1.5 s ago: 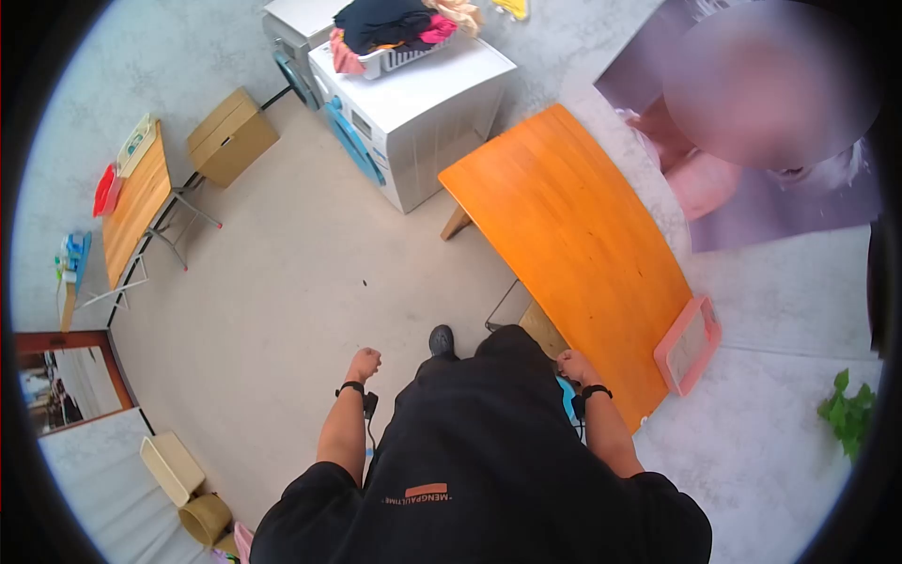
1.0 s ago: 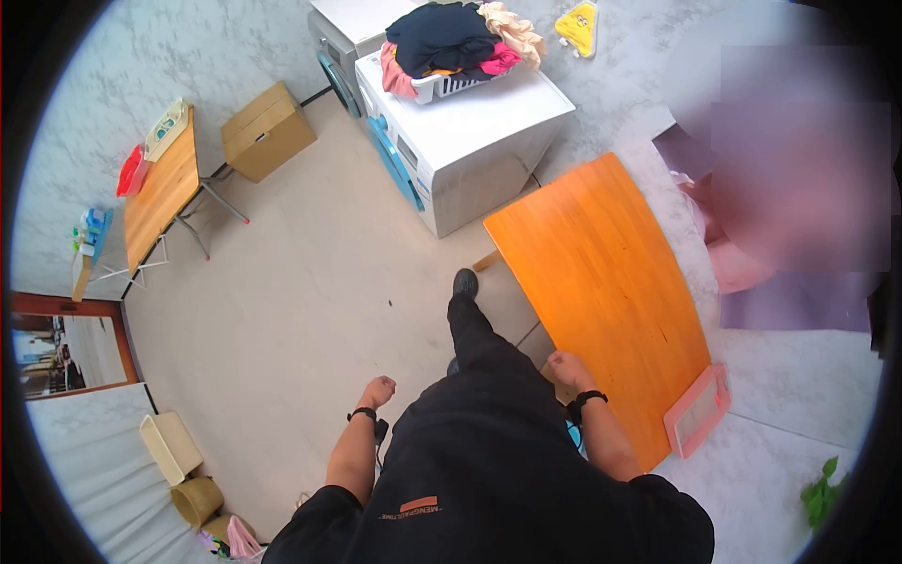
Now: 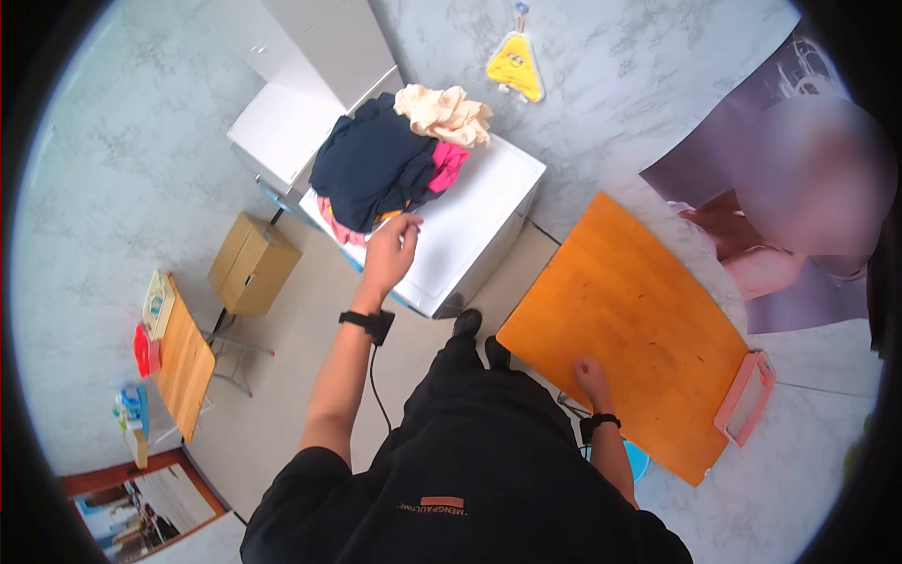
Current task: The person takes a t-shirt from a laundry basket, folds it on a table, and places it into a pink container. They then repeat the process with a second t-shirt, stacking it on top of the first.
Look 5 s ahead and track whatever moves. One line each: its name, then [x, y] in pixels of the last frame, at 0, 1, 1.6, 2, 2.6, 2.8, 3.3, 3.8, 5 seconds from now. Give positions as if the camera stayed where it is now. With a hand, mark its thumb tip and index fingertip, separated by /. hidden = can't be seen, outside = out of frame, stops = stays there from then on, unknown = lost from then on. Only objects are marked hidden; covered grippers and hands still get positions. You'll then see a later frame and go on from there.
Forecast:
cream t-shirt with leopard heart print: [448, 116] [437, 58] [629, 265] [631, 351] [658, 391] [653, 393] [633, 385] [626, 371] [584, 395]
cream t-shirt: [430, 109] [428, 31] [632, 210] [616, 290] [590, 302] [551, 301] [471, 171] [362, 130] [392, 147]
left hand: [413, 227]/[417, 223] [412, 5]/[419, 1] [631, 213]/[641, 195] [598, 251]/[607, 259] [571, 309]/[567, 288] [509, 323]/[514, 309] [398, 156]/[416, 146] [329, 163]/[319, 156] [551, 372]/[555, 359]
right hand: [576, 365]/[577, 368] [575, 394]/[572, 394] [641, 318]/[666, 294] [657, 367]/[659, 354] [692, 404]/[691, 397] [650, 390]/[651, 384] [646, 385]/[647, 376] [649, 377]/[652, 364] [625, 419]/[628, 411]

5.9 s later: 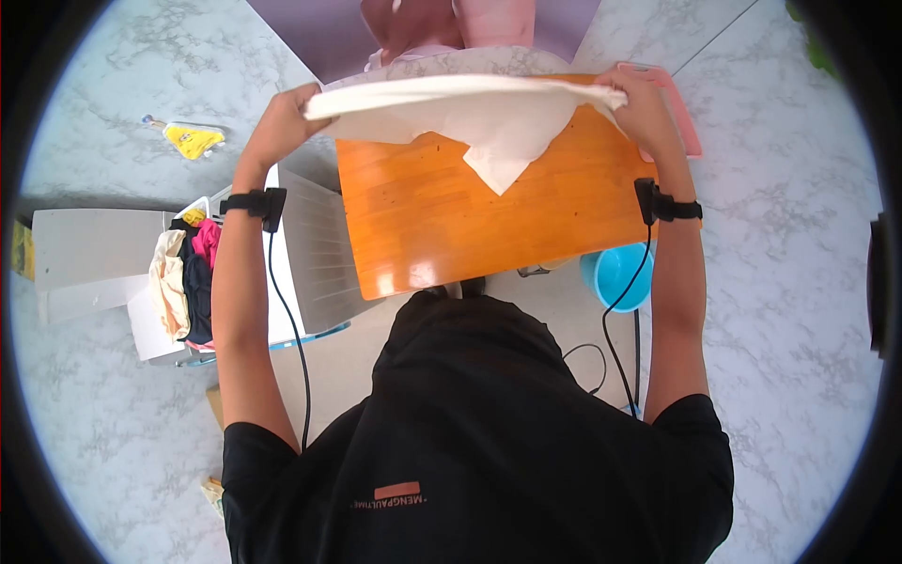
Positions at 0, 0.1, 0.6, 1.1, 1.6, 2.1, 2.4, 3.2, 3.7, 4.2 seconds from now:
cream t-shirt with leopard heart print: [479, 116] [485, 129] [454, 188] [458, 212] [463, 189] [522, 147] [489, 125] [524, 188] [548, 127] [602, 50]
left hand: [334, 112]/[320, 111] [336, 137]/[323, 134] [357, 248]/[362, 239] [374, 269]/[383, 260] [371, 219]/[383, 206] [535, 118]/[539, 116] [462, 61]/[470, 54] [522, 164]/[525, 156] [502, 71]/[514, 69] [510, 21]/[538, 19]
right hand: [616, 98]/[607, 86] [613, 123]/[600, 112] [557, 248]/[551, 245] [566, 246]/[564, 240] [559, 180]/[549, 167] [534, 151]/[531, 124] [544, 153]/[536, 151] [537, 177]/[535, 159] [614, 110]/[610, 94] [698, 101]/[675, 72]

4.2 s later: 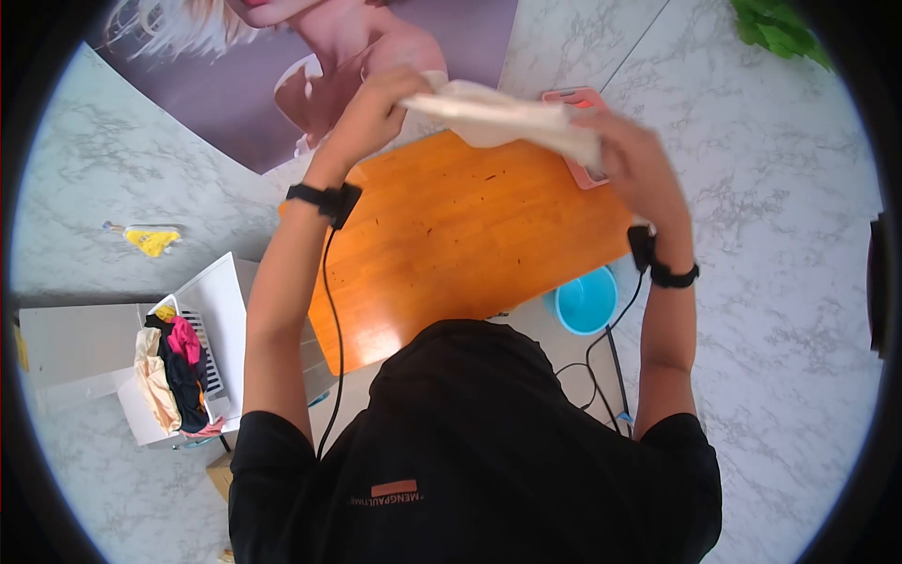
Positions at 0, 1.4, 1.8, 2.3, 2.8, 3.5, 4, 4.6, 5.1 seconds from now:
cream t-shirt with leopard heart print: [496, 117] [440, 231] [440, 234] [440, 246] [441, 254] [439, 253] [441, 242] [444, 277] [424, 252]
left hand: [404, 103]/[431, 96] [403, 323]/[375, 299] [397, 328]/[392, 335] [384, 344]/[373, 338] [383, 349]/[374, 338] [422, 342]/[419, 333] [372, 312]/[380, 298] [299, 286]/[314, 272] [303, 240]/[303, 228]
right hand: [605, 147]/[575, 122] [539, 239]/[550, 223] [543, 241]/[546, 241] [544, 258]/[547, 258] [542, 265]/[546, 267] [544, 277]/[547, 273] [552, 243]/[551, 238] [574, 214]/[567, 200] [563, 146]/[563, 150]

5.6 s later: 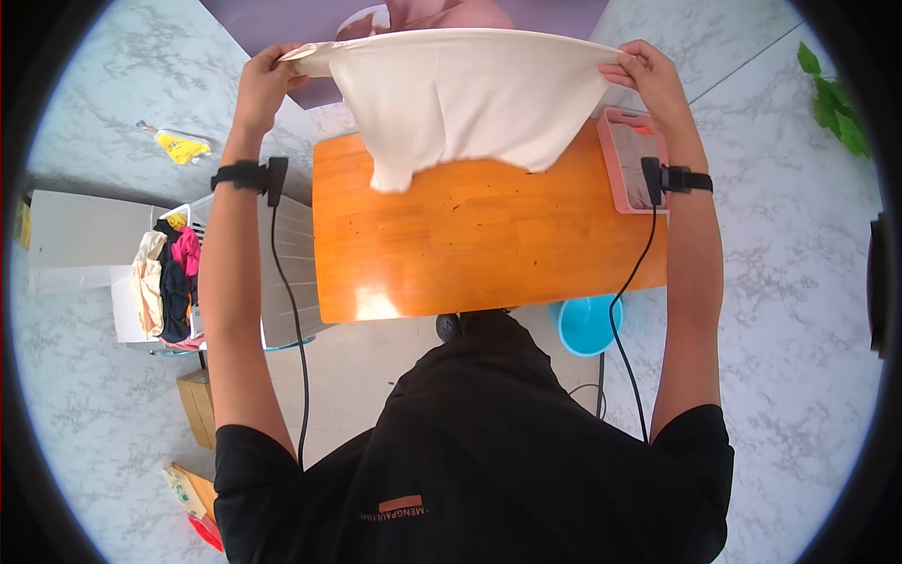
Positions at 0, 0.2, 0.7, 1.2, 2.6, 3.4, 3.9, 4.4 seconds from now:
cream t-shirt with leopard heart print: [458, 96] [462, 98] [450, 191] [460, 232] stops
left hand: [296, 64]/[309, 48] [287, 116]/[302, 99] [376, 274]/[382, 266] [394, 304]/[390, 294] [394, 182]/[381, 160] [396, 186]/[386, 165] [395, 188]/[385, 168] [404, 274]/[392, 251]
right hand: [621, 58]/[614, 62] [629, 106]/[620, 106] [547, 253]/[545, 251] [551, 289]/[553, 286] [539, 153]/[543, 155] [512, 171]/[518, 146] [512, 182]/[520, 158] [527, 261]/[539, 236]

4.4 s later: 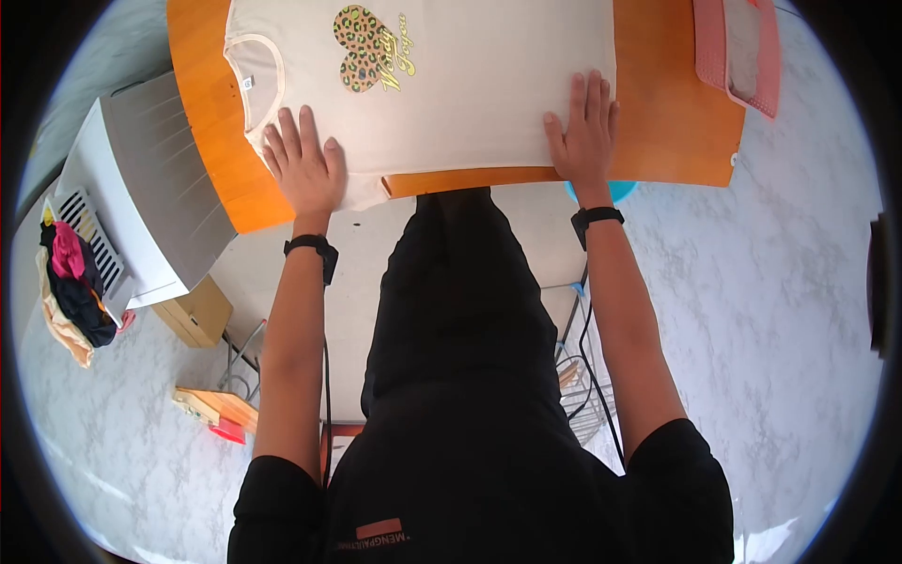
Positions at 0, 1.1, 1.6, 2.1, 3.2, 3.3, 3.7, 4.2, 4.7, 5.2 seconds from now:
cream t-shirt with leopard heart print: [430, 63] [430, 63] [430, 63] [430, 63] [430, 63] [430, 63] [430, 63] [430, 63] [430, 63] [419, 32]
right hand: [552, 113]/[579, 76] [551, 102]/[578, 64] [551, 101]/[577, 63] [552, 101]/[578, 62] [552, 102]/[578, 63] [552, 102]/[578, 63] [552, 102]/[578, 63] [552, 102]/[577, 63] [551, 101]/[578, 64] [584, 136]/[607, 133]

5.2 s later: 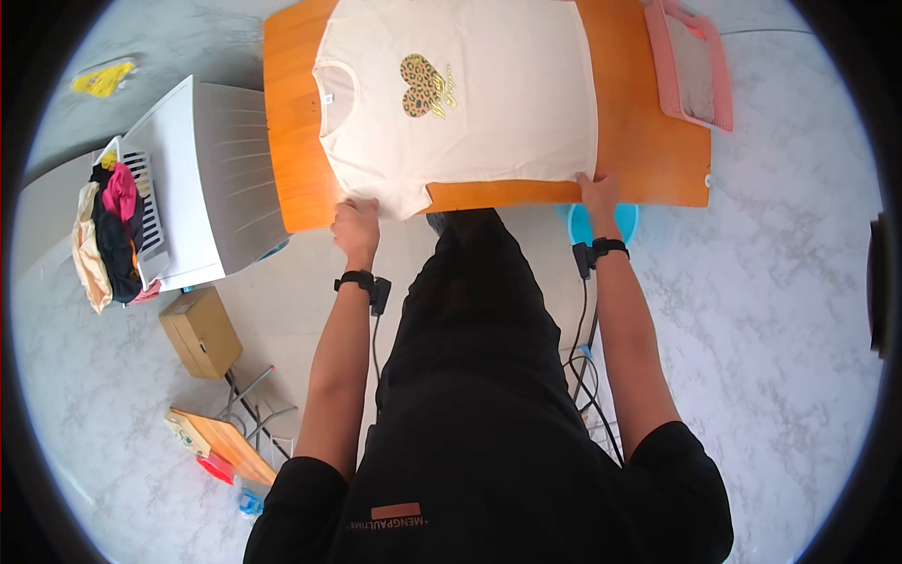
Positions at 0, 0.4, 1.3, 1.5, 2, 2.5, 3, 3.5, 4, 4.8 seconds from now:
left hand: [376, 204]/[355, 213] [378, 216]/[361, 212] [319, 97]/[327, 101] [331, 117]/[330, 117] [351, 125]/[341, 119] [353, 219]/[364, 218] [358, 213]/[363, 215] [336, 64]/[312, 66] [334, 59]/[330, 50] [325, 64]/[332, 56]
right hand: [580, 172]/[597, 169] [584, 172]/[590, 166] [586, 79]/[584, 88] [580, 95]/[583, 101] [592, 106]/[591, 104] [593, 182]/[588, 180] [594, 111]/[592, 111] [580, 59]/[591, 58] [590, 57]/[593, 55] [585, 68]/[582, 64]

